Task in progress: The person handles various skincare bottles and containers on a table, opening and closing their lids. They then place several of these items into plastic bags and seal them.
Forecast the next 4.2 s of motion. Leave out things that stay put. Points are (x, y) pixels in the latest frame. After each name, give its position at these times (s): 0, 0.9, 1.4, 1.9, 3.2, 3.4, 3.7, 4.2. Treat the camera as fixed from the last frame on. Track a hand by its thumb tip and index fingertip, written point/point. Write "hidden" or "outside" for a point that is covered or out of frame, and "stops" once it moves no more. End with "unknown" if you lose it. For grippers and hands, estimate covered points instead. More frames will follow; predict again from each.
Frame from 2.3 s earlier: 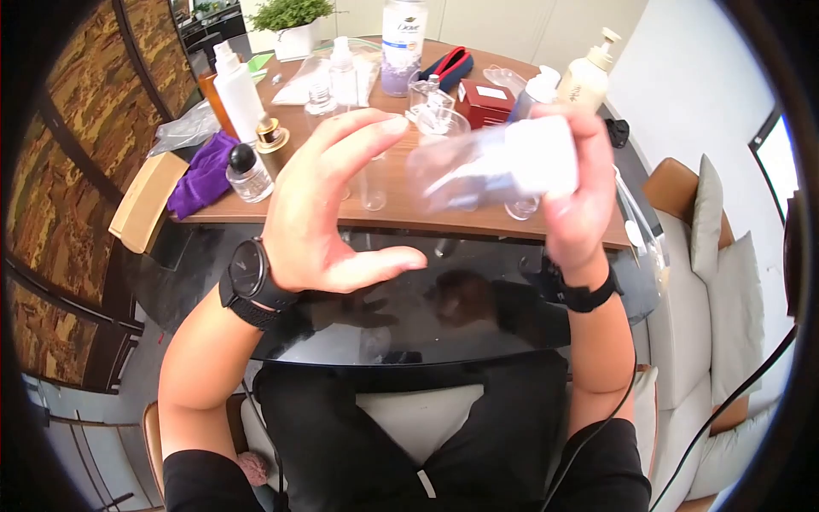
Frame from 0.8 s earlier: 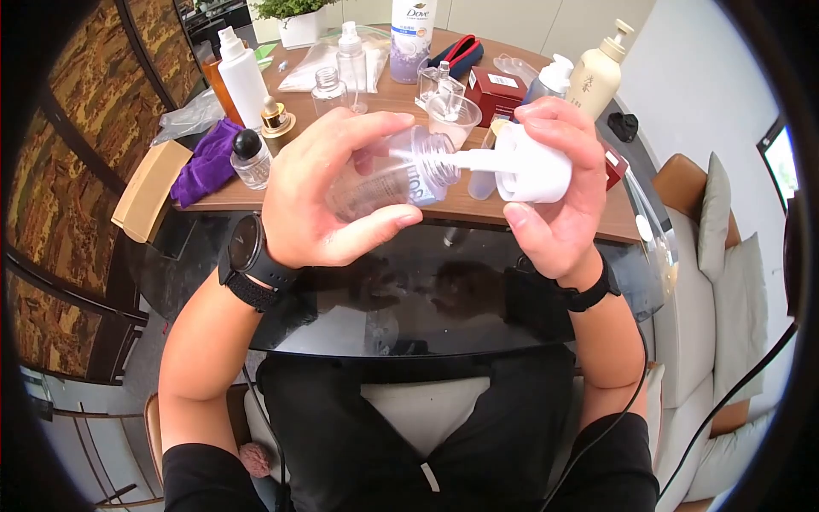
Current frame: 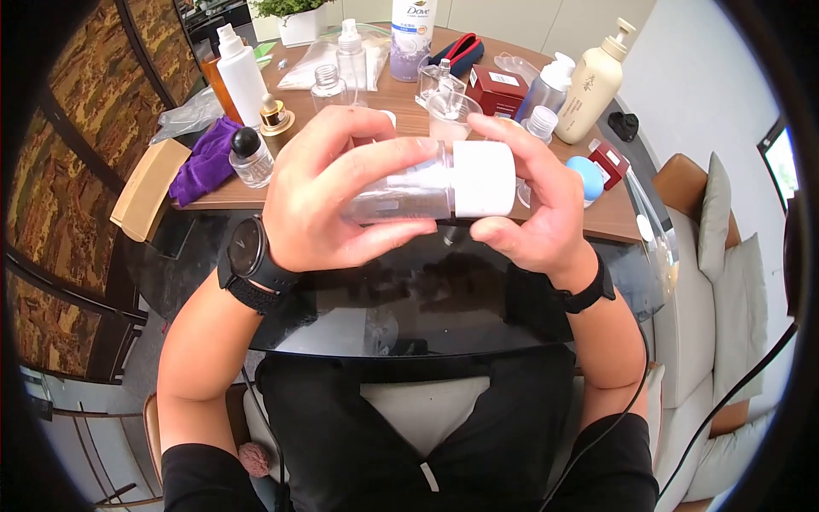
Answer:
clear pump bottle with wide white cap: (429, 182) (433, 188) (603, 147) (610, 125) (576, 124) stops
tall clear bottle with translucent cap: (537, 132) (537, 132) (537, 132) (537, 132) (596, 115) (591, 132) (437, 183) (433, 173)
left hand: (418, 224)/(424, 140) (416, 219)/(441, 167) (427, 224)/(425, 131) (402, 189)/(417, 135) (396, 189)/(411, 143) (411, 210)/(409, 119) (409, 209)/(425, 142) (411, 209)/(412, 136)
right hand: (459, 233)/(472, 130) (462, 230)/(483, 144) (616, 222)/(667, 137) (608, 97)/(624, 92) (620, 106)/(634, 91) (659, 155)/(673, 131) (483, 206)/(510, 154) (492, 198)/(512, 115)

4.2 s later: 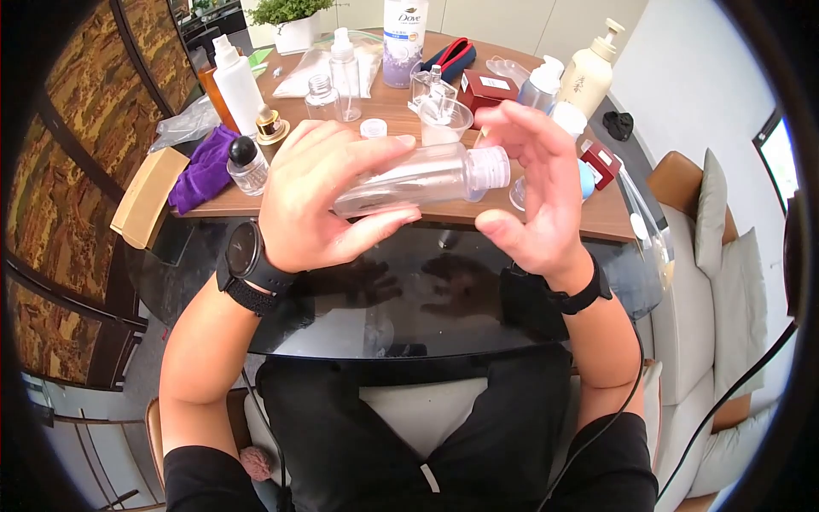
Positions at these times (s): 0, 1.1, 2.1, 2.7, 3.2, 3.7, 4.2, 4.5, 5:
tall clear bottle with translucent cap: (422, 179) (423, 180) (418, 175) (605, 106) (526, 147) (527, 141) (529, 133) stops
frosted purple bottle with gold cap: (487, 163) (487, 163) (487, 163) (487, 163) (487, 163) (487, 163) (484, 174) (432, 206) (413, 189)
left hand: (403, 214)/(402, 144) (402, 217)/(404, 147) (398, 208)/(401, 141) (394, 201)/(383, 109) (389, 196)/(400, 132) (392, 197)/(404, 137) (390, 205)/(400, 143) (411, 244)/(421, 170) (400, 229)/(398, 165)
right hand: (479, 202)/(498, 121) (488, 190)/(494, 138) (482, 202)/(504, 124) (645, 145)/(656, 117) (525, 126)/(542, 117) (488, 154)/(499, 106) (481, 171)/(487, 132) (475, 220)/(481, 166) (467, 220)/(485, 147)

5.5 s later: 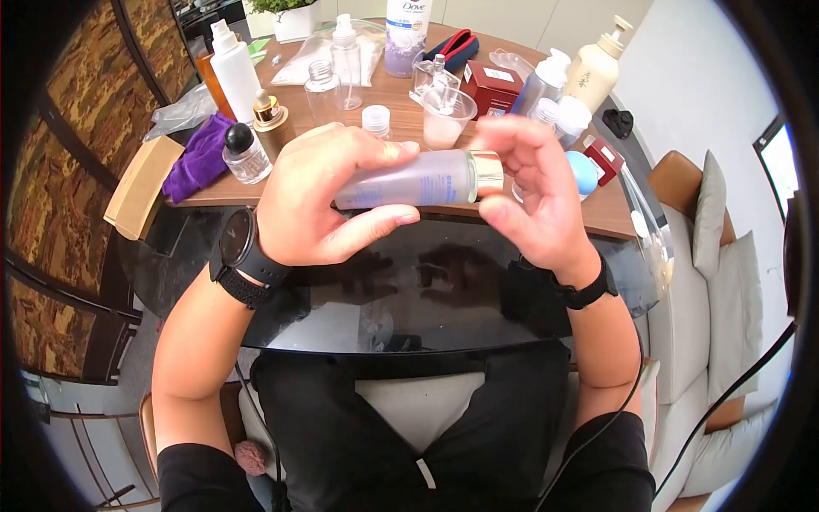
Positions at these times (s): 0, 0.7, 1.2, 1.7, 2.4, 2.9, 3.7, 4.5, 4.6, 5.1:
frosted purple bottle with gold cap: (420, 179) (416, 180) (411, 176) (415, 179) (413, 171) (411, 170) (418, 180) (498, 145) (499, 143) (506, 132)
small slim clear bottle with translucent cap: (376, 125) (376, 125) (376, 125) (376, 125) (376, 125) (376, 125) (376, 125) (376, 125) (376, 125) (388, 174)
left hand: (403, 220)/(401, 152) (393, 188)/(387, 156) (400, 209)/(378, 165) (405, 217)/(382, 161) (407, 209)/(379, 147) (407, 213)/(378, 153) (414, 228)/(391, 157) (377, 156)/(389, 119) (377, 155)/(389, 121) (389, 182)/(376, 120)
right hand: (476, 206)/(483, 134) (477, 203)/(486, 204) (488, 198)/(505, 184) (471, 210)/(482, 155) (486, 191)/(516, 129) (481, 207)/(501, 103) (473, 214)/(487, 154) (508, 140)/(527, 130) (509, 139)/(530, 130) (509, 148)/(528, 132)

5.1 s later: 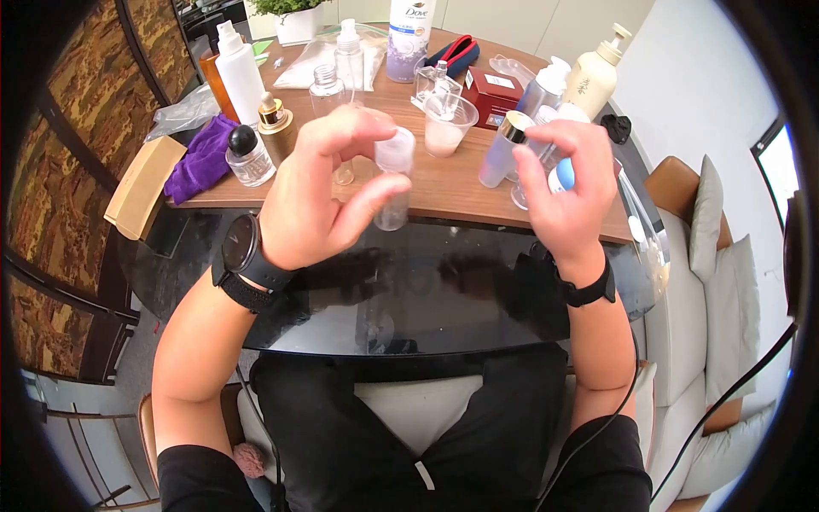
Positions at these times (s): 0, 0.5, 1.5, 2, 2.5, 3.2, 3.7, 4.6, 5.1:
small slim clear bottle with translucent cap: (393, 179) (418, 228) (428, 184) (426, 186) (428, 176) (427, 184) (429, 193) (487, 141) (483, 157)
left hand: (393, 187)/(383, 126) (428, 246)/(447, 194) (411, 212)/(420, 164) (402, 205)/(411, 154) (408, 204)/(417, 151) (412, 212)/(421, 161) (415, 221)/(425, 180) (352, 153)/(370, 123) (339, 147)/(364, 130)
right hand: (510, 155)/(529, 139) (444, 237)/(457, 209) (471, 210)/(476, 177) (483, 198)/(485, 190) (477, 201)/(482, 161) (479, 205)/(492, 158) (465, 219)/(483, 178) (521, 157)/(543, 127) (498, 153)/(509, 135)

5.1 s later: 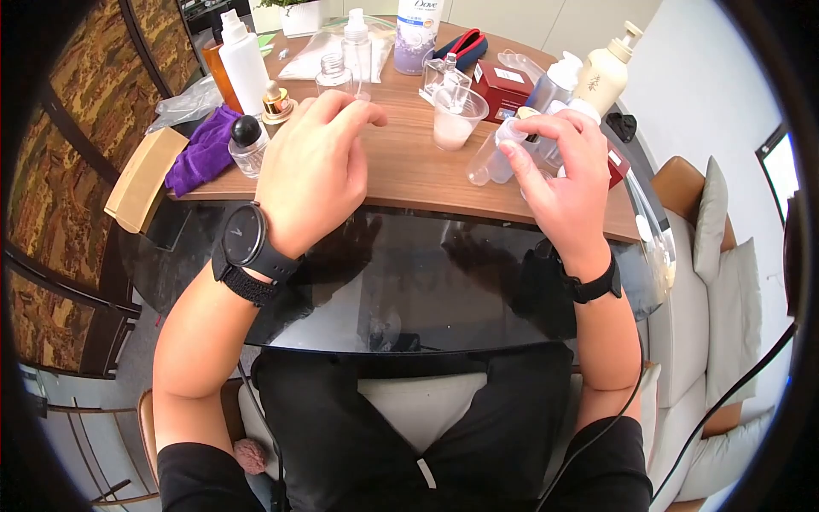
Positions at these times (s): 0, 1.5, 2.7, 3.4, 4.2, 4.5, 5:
small glass vial with gold cap: hidden (461, 174) (454, 187) (455, 186) (455, 189) (452, 169) (415, 140)
left hand: (347, 137)/(372, 120) (411, 194)/(416, 137) (414, 205)/(396, 175) (423, 199)/(409, 171) (418, 207)/(410, 177) (410, 184)/(401, 161) (423, 140)/(410, 114)
right hand: (510, 147)/(523, 129) (490, 199)/(507, 180) (484, 207)/(504, 199) (480, 214)/(503, 193) (475, 226)/(501, 190) (500, 188)/(522, 165) (548, 152)/(559, 149)

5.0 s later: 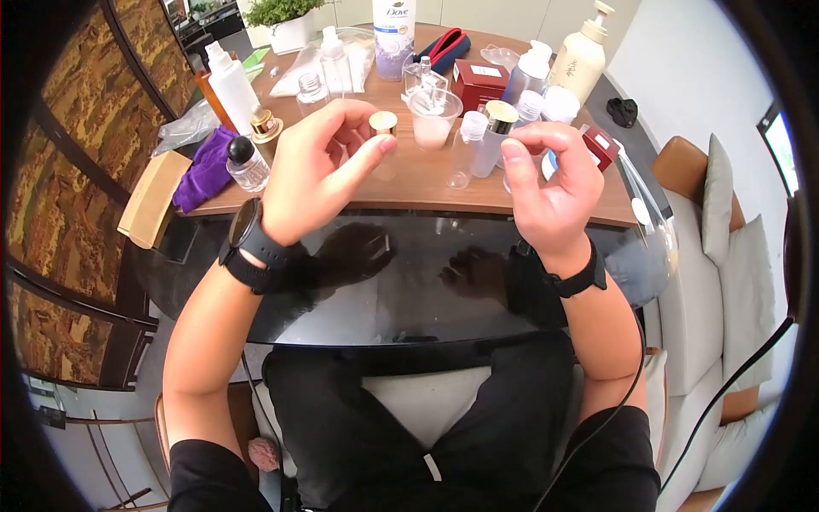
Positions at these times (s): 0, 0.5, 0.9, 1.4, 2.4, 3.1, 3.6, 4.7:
small glass vial with gold cap: (383, 146) (415, 161) (409, 168) stops
glass perfume bottle with round black cap: (248, 166) (248, 166) (248, 166) (248, 166) (225, 189) (415, 171) (412, 176) (212, 127)
left hand: (390, 145)/(378, 123) (421, 162)/(413, 141) (414, 172)/(394, 148) (254, 104)/(239, 102) (216, 179)/(218, 162) (365, 170)/(368, 131) (358, 123)/(359, 149) (228, 118)/(214, 99)
right hand: (504, 142)/(515, 138) (568, 107)/(576, 119) (540, 115)/(551, 122) (555, 117)/(559, 130) (540, 125)/(548, 141) (391, 215)/(419, 139) (401, 201)/(399, 189) (438, 189)/(478, 141)

